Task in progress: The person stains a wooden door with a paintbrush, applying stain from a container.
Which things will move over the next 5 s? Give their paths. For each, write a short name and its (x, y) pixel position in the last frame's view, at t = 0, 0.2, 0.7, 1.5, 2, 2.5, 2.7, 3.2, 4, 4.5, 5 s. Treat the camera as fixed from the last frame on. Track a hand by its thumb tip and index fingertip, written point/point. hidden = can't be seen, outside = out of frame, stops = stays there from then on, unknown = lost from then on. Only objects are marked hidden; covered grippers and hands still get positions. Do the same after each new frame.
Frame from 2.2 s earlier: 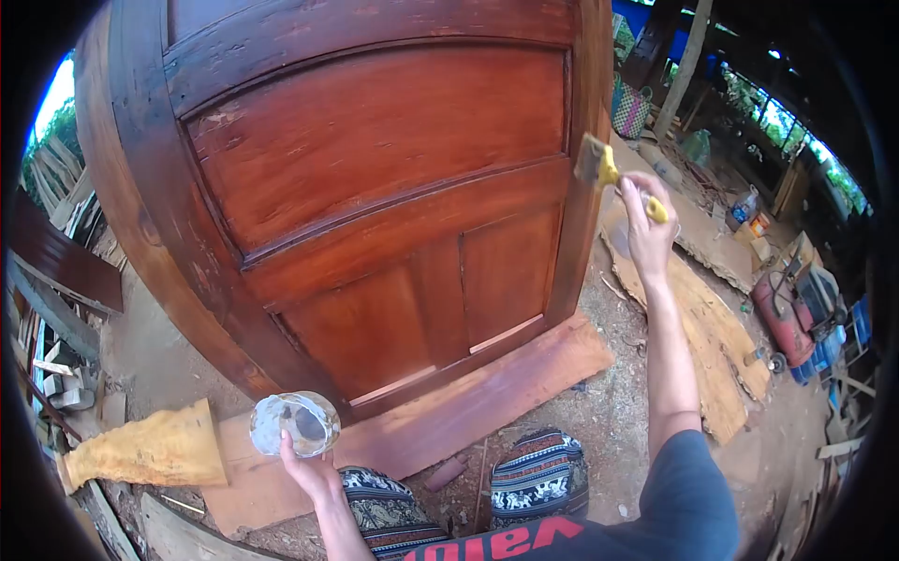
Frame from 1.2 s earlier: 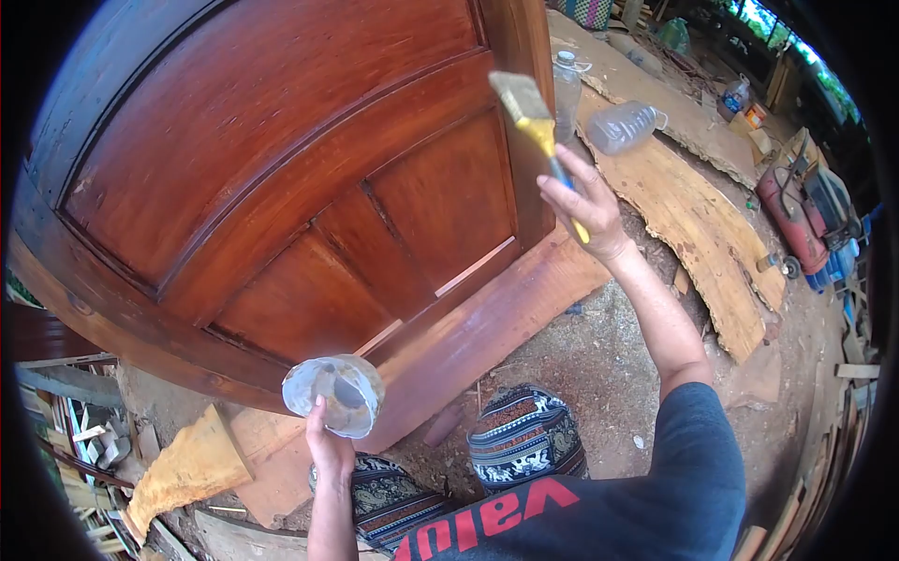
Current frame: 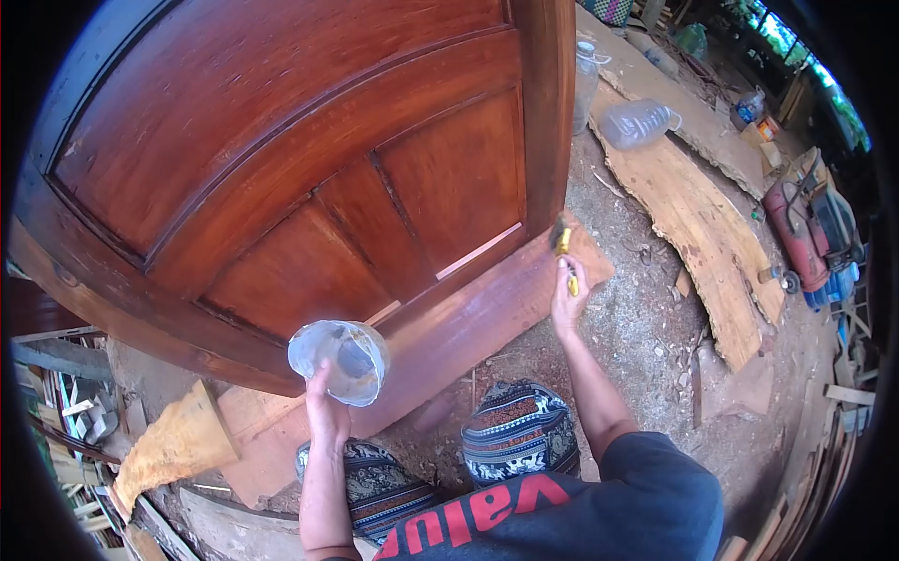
yellow-handled paintbrush: (563, 245) (441, 351) (530, 265) (486, 304) (497, 296) (536, 266) (521, 269) (570, 243) (489, 296) (417, 224) (424, 276)
clear plastic stain container: (339, 362) (331, 362) (327, 353) (332, 349) (328, 351) (328, 350) (333, 348) (324, 353) (264, 368) (265, 371) (271, 364)
left hand: (323, 362)/(322, 343) (315, 364)/(315, 345) (310, 356)/(312, 340) (314, 352)/(316, 338) (310, 353)/(312, 338) (311, 352)/(313, 338) (315, 349)/(315, 337) (307, 354)/(309, 340) (245, 378)/(249, 359) (248, 378)/(251, 359) (253, 370)/(257, 351)
right hand: (554, 271)/(554, 266) (471, 354)/(466, 346) (540, 287)/(537, 284) (516, 294)/(514, 294) (526, 284)/(525, 283) (547, 269)/(547, 268) (536, 271)/(535, 271) (576, 250)/(577, 251) (505, 294)/(502, 295) (440, 293)/(431, 279) (465, 314)/(446, 310)

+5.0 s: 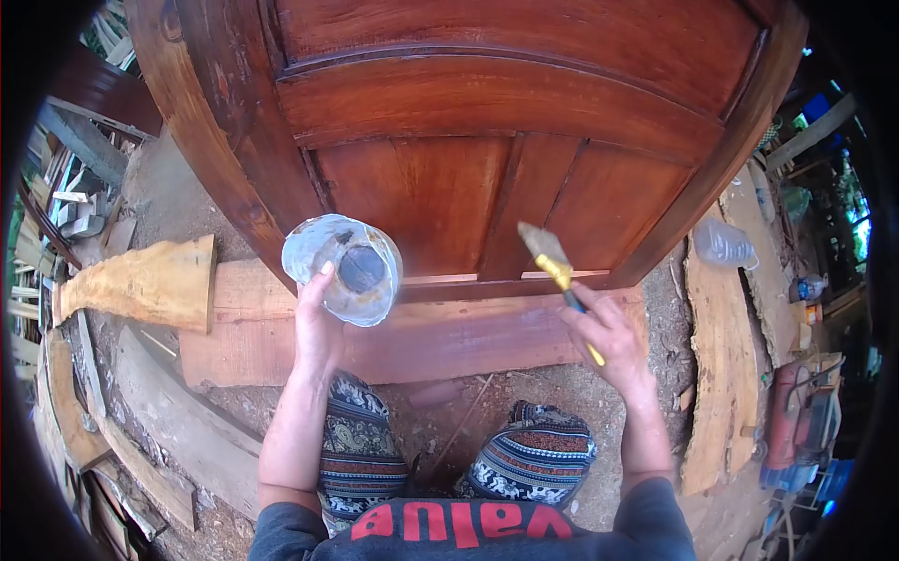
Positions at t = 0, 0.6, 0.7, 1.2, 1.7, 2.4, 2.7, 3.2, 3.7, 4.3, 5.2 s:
yellow-handled paintbrush: (559, 276) (516, 291) (571, 230) (485, 304) (505, 332) (524, 328) (351, 309) (340, 311) (320, 235) (345, 230) (272, 212)
clear plastic stain container: (341, 268) (336, 271) (334, 272) (316, 276) (289, 276) (252, 282) (234, 288) (216, 294) (216, 292) (237, 280) (228, 287)
left hand: (323, 264)/(328, 246) (319, 267)/(323, 246) (317, 269)/(321, 247) (298, 275)/(303, 251) (269, 280)/(272, 256) (232, 289)/(240, 263) (213, 297)/(221, 271) (194, 306)/(205, 280) (194, 304)/(204, 280) (216, 294)/(225, 271) (210, 299)/(215, 276)
right hand: (573, 329)/(566, 318) (530, 340)/(526, 327) (558, 309)/(560, 293) (503, 344)/(496, 331) (509, 344)/(508, 337) (530, 344)/(526, 337) (373, 329)/(365, 324) (358, 325)/(352, 318) (356, 297)/(336, 283) (400, 292)/(388, 263) (300, 236)/(296, 212)

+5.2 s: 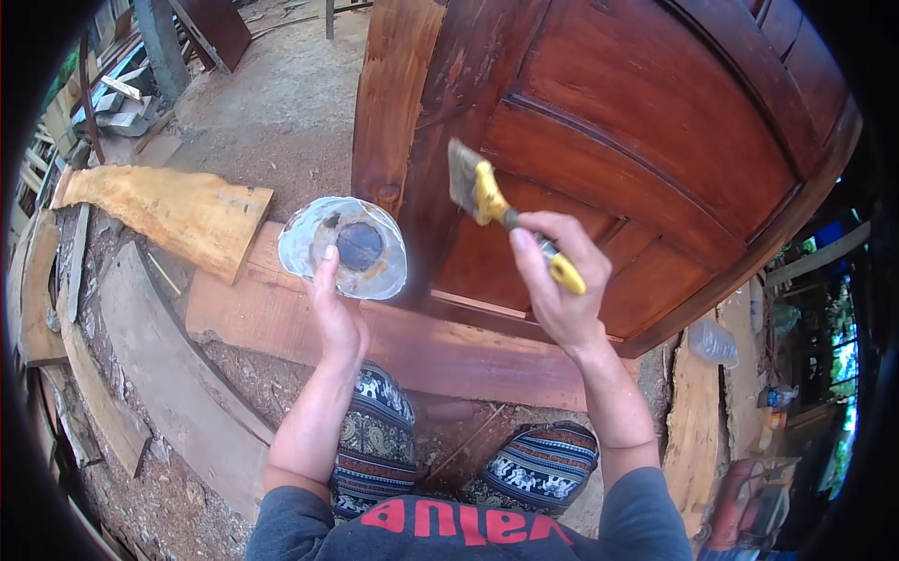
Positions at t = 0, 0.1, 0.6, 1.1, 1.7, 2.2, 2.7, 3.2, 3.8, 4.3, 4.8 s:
yellow-handled paintbrush: (497, 208) (537, 137) (498, 57) (404, 231) (664, 262) (759, 311) (646, 386) (809, 303) (820, 257) (805, 62) hidden
clear plastic stain container: (343, 247) (347, 247) (307, 247) (305, 249) (380, 246) (485, 299) (507, 344) (544, 359) (513, 386) (493, 369) (494, 358)
left hand: (329, 251)/(321, 230) (328, 250)/(325, 230) (284, 256)/(291, 233) (285, 257)/(291, 233) (362, 252)/(363, 233) (484, 295)/(467, 266) (518, 339)/(499, 311) (553, 352)/(538, 329) (521, 368)/(505, 347) (502, 357)/(494, 340) (506, 347)/(492, 329)
right hand: (514, 236)/(524, 218) (553, 192)/(566, 174) (524, 99)/(531, 89) (423, 249)/(424, 235) (671, 306)/(682, 299) (774, 323)/(772, 319) (665, 393)/(662, 393) (811, 336)/(808, 327) (818, 271)/(816, 271) (767, 100)/(792, 92) unknown

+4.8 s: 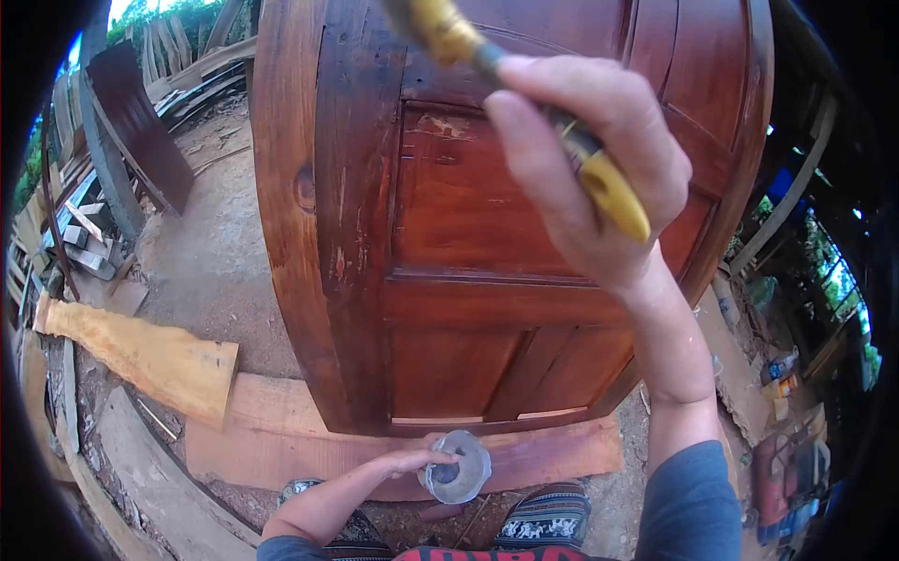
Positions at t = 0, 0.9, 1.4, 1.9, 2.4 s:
clear plastic stain container: (455, 467) (422, 533) outside outside (152, 499)
left hand: (460, 459)/(451, 442) (420, 536)/(397, 526) outside unknown

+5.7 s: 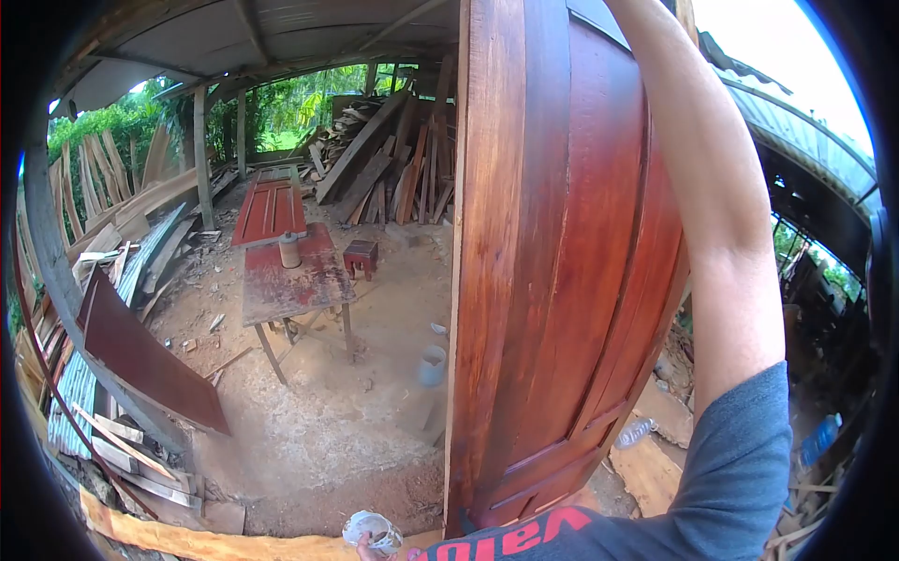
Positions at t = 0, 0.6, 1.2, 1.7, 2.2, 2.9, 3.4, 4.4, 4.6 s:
yellow-handled paintbrush: hidden hidden hidden (441, 125) (639, 99) (723, 106) (746, 168) (694, 323) (661, 401)
clear plastic stain container: hidden hidden hidden (373, 540) (381, 539) (427, 543) (462, 544) (472, 557) (471, 550)

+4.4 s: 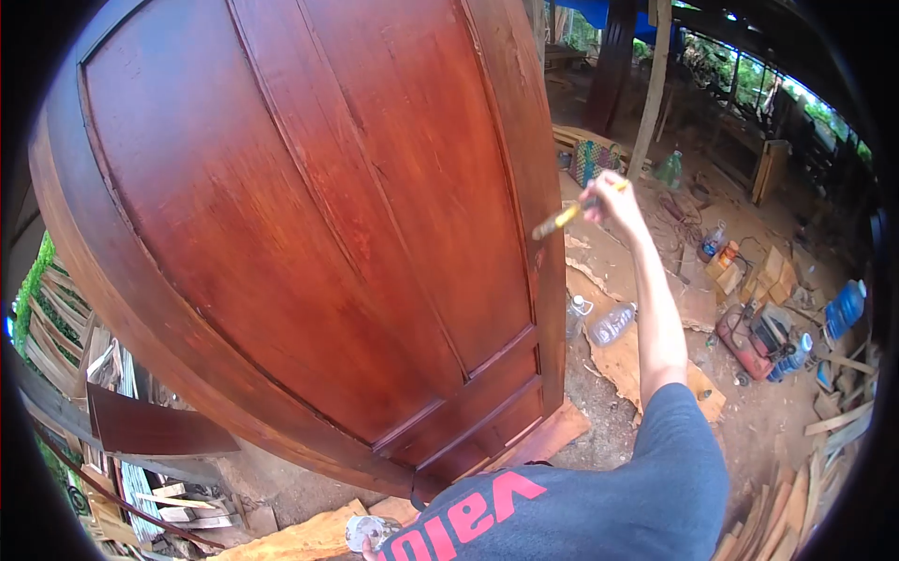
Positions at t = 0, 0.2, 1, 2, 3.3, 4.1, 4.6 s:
yellow-handled paintbrush: (570, 213) (569, 330) (587, 261) hidden hidden (388, 282) hidden
right hand: (590, 188)/(590, 196) (565, 298)/(568, 301) (598, 261)/(599, 269) outside/(512, 5) unknown

